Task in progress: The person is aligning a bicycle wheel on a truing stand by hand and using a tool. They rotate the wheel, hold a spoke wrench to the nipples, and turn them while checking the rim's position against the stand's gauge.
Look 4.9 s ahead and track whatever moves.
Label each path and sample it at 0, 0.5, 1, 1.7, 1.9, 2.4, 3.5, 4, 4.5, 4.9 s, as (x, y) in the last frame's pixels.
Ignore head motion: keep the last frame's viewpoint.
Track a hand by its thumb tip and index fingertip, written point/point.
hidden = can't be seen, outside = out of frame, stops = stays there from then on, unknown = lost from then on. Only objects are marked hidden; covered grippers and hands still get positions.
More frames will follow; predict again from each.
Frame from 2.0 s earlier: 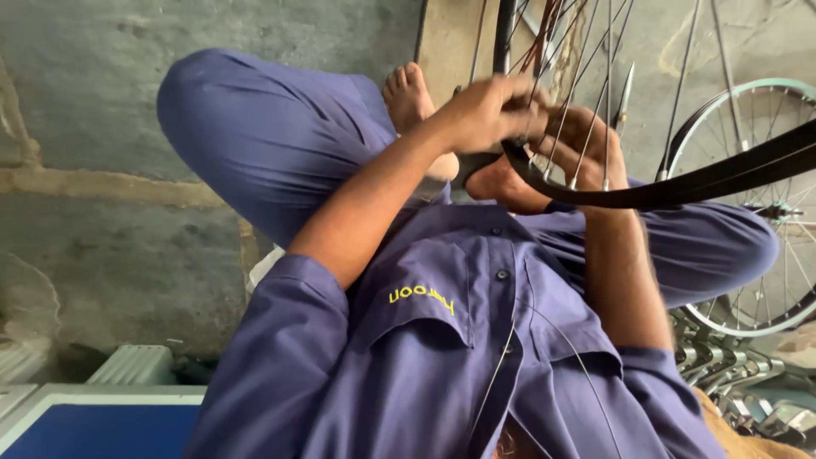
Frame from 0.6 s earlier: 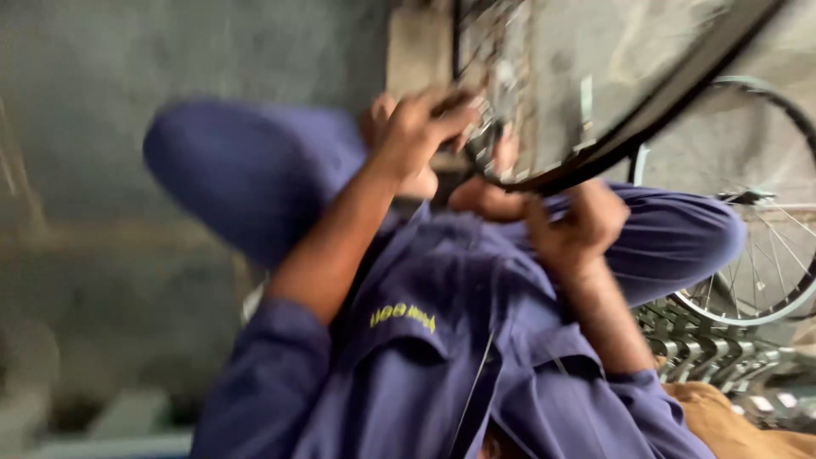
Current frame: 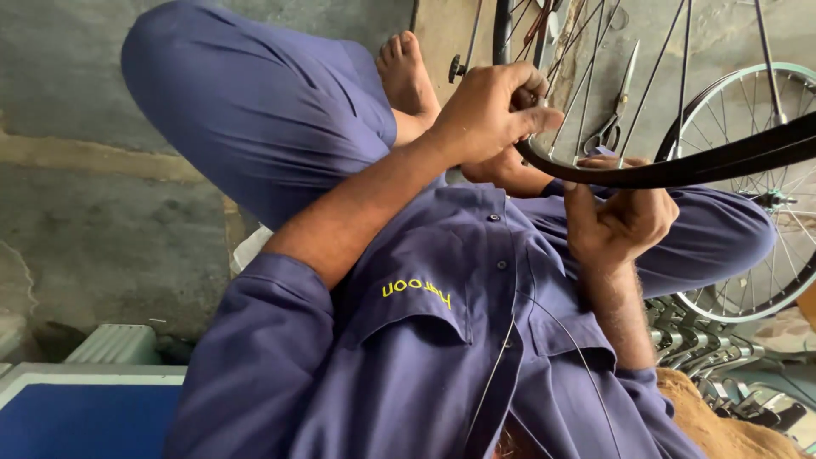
black-rimmed bicycle wheel with pale rim tape: (644, 77) (665, 65) (652, 72) (641, 80) (639, 86) (651, 63) (656, 70) (641, 77) (662, 51) (696, 2)
small round metal spoke wrench: (538, 105) (529, 124) (533, 105) (540, 111) (541, 112) (539, 118) (552, 56) (529, 111) (545, 119) (541, 101)
left hand: (562, 118)/(538, 98) (550, 138)/(561, 129) (534, 96)/(537, 77) (556, 75)/(551, 64) (557, 78)/(552, 68) (543, 137)/(539, 107) (551, 81)/(569, 53) (545, 127)/(543, 91) (570, 124)/(559, 98) (559, 121)/(535, 86)
right hand: (571, 166)/(598, 162) (549, 170)/(561, 162) (573, 129)/(574, 119) (555, 107)/(552, 86) (544, 110)/(557, 97) (524, 164)/(543, 151) (565, 179)/(580, 175) (559, 167)/(579, 166) (544, 164)/(553, 157) (530, 157)/(542, 149)

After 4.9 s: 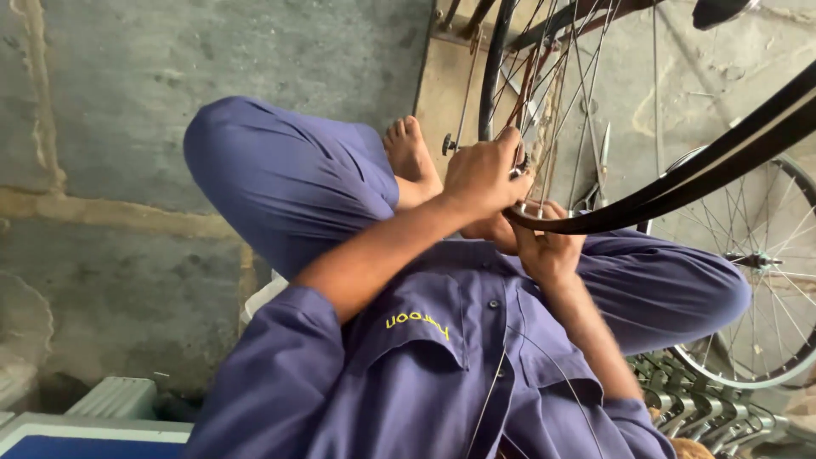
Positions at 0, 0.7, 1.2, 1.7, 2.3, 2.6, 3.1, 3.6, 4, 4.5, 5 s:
black-rimmed bicycle wheel with pale rim tape: (631, 92) (598, 141) (592, 135) (625, 5) outside (595, 133) (604, 78) outside (600, 1) (608, 159) (595, 160)
small round metal spoke wrench: (520, 166) (497, 132) (502, 164) (510, 183) (509, 181) (482, 133) (512, 163) (523, 196) (491, 171) (565, 127) (546, 142)
left hand: (536, 182)/(514, 154) (514, 155)/(516, 144) (499, 176)/(514, 151) (512, 198)/(523, 183) (519, 191)/(523, 176) (486, 145)/(490, 133) (513, 177)/(514, 162) (518, 197)/(538, 181) (501, 183)/(489, 156) (538, 229)/(545, 204) (492, 206)/(499, 187)
right hand: (514, 212)/(523, 205) (535, 216)/(538, 213) (539, 217)/(556, 210) (523, 225)/(532, 219) (524, 224)/(536, 220) (537, 218)/(553, 214) (538, 223)/(550, 214) (540, 219)/(549, 210) (497, 193)/(496, 158) (556, 145)/(575, 123) (542, 155)/(553, 132)

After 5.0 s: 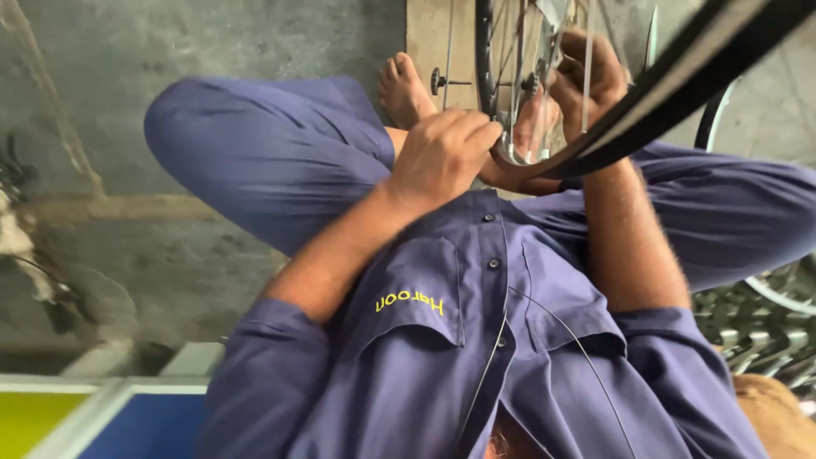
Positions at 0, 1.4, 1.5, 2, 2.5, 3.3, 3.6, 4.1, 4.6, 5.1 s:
black-rimmed bicycle wheel with pale rim tape: (612, 74) outside outside outside (624, 88) (664, 18) outside outside (632, 71) (714, 11)
small round metal spoke wrench: (555, 57) (516, 105) (526, 104) (551, 136) (514, 99) (521, 121) (523, 127) (583, 102) (533, 112) (536, 108)
left hand: (488, 147)/(494, 124) (527, 121)/(515, 95) (534, 122)/(518, 96) (553, 157)/(555, 145) (526, 115)/(526, 91) (541, 136)/(525, 116) (545, 117)/(524, 111) (538, 71)/(533, 64) (543, 58)/(538, 52) (546, 115)/(542, 94)
right hand: (551, 74)/(563, 43) (508, 155)/(526, 136) (510, 151)/(528, 136) (545, 180)/(555, 176) (554, 171)/(564, 167) (526, 171)/(535, 158) (541, 172)/(548, 146) (577, 121)/(581, 93) (536, 108)/(537, 90) (553, 129)/(551, 106)

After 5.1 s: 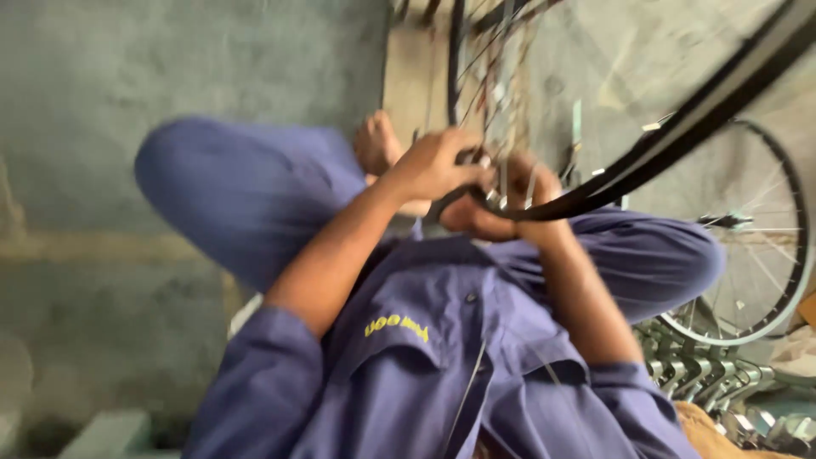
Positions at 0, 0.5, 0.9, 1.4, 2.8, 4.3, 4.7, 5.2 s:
black-rimmed bicycle wheel with pale rim tape: (606, 89) outside (556, 63) (541, 119) (569, 63) (561, 91) (571, 62) (557, 109)
small round metal spoke wrench: (482, 162) (478, 192) (491, 183) (466, 144) (479, 171) (467, 156) (467, 153) (484, 118)
left hand: (491, 167)/(486, 151) (498, 189)/(483, 171) (491, 196)/(505, 185) (474, 155)/(471, 133) (492, 176)/(482, 155) (474, 158)/(477, 146) (484, 158)/(461, 137) (516, 189)/(507, 156)
right hand: (498, 179)/(494, 161) (490, 220)/(489, 200) (506, 220)/(505, 211) (501, 197)/(504, 191) (498, 212)/(500, 202) (478, 173)/(482, 159) (470, 186)/(477, 180) (500, 123)/(492, 113)

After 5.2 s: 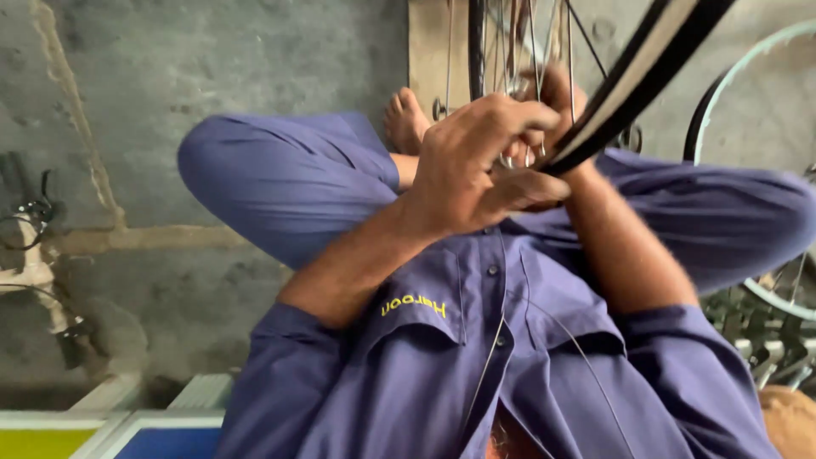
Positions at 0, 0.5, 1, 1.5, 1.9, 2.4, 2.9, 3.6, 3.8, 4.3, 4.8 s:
black-rimmed bicycle wheel with pale rim tape: (587, 70) (559, 97) (596, 75) (622, 76) (621, 81) (624, 37) (610, 49) (602, 58) (612, 54) (611, 14) (619, 16)
small round metal spoke wrench: (520, 87) (547, 97) (529, 109) (522, 120) (521, 124) (520, 108) (529, 135) (513, 111) (518, 129) (522, 129) (540, 149)
left hand: (539, 164)/(529, 127) (476, 173)/(479, 147) (493, 122)/(484, 100) (537, 94)/(511, 29) (529, 93)/(517, 84) (534, 111)/(508, 90) (537, 153)/(544, 137) (515, 130)/(525, 104) (539, 126)/(516, 114) (523, 146)/(534, 126) (539, 149)/(556, 130)
right hand: (537, 91)/(529, 81) (553, 107)/(566, 90) (531, 113)/(536, 88) (519, 127)/(521, 103) (521, 126)/(524, 111) (504, 150)/(522, 143) (531, 168)/(539, 165) (539, 160)/(552, 157) (523, 165)/(531, 155) (542, 169)/(551, 160) (560, 179)/(577, 170)

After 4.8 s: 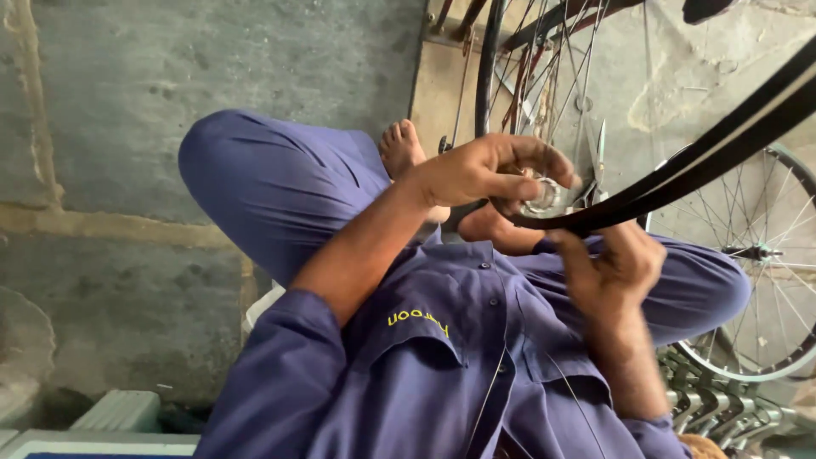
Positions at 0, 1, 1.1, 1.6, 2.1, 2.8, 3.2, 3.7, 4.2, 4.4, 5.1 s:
black-rimmed bicycle wheel with pale rim tape: (625, 92) (601, 131) (606, 126) (633, 32) outside outside outside outside outside outside outside
small round metal spoke wrench: (542, 195) (510, 158) (507, 155) (526, 171) (510, 159) (520, 161) (510, 143) (512, 181) (512, 176) (511, 187) (519, 189)
left hand: (542, 195)/(557, 180) (521, 169)/(513, 143) (517, 167)/(514, 141) (544, 180)/(527, 142) (525, 186)/(513, 161) (541, 171)/(521, 160) (515, 151)/(514, 140) (516, 155)/(516, 144) (515, 158)/(515, 144) (515, 161)/(516, 148) (534, 196)/(529, 168)
right hand: (555, 225)/(571, 219) (546, 213)/(565, 208) (546, 214)/(566, 207) (536, 222)/(543, 213) (528, 221)/(538, 208) (545, 185)/(541, 179) (540, 182)/(543, 166) (523, 189)/(520, 166) (513, 182)/(515, 169) (518, 189)/(506, 179) (520, 228)/(529, 218)

